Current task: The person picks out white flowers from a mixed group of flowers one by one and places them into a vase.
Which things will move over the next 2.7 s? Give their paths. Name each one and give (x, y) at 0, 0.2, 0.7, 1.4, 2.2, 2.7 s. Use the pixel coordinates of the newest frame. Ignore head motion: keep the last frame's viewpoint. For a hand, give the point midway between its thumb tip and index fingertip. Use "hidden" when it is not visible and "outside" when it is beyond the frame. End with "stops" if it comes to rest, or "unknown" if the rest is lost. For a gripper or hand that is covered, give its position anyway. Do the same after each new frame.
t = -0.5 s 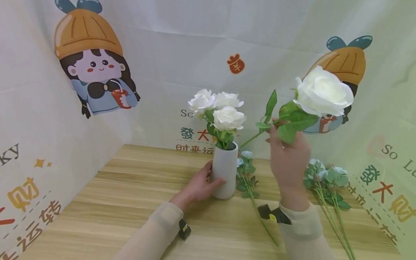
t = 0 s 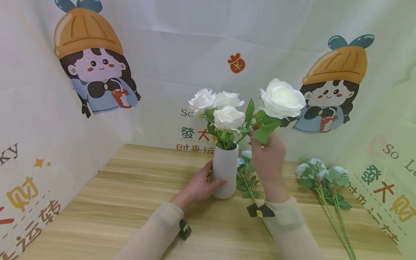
white rose with leafy green stem: (276, 108) (262, 110) (254, 117) (254, 117) (247, 129) (247, 129)
right hand: (244, 128) (239, 134) (232, 140) (238, 133) (232, 144) (234, 139)

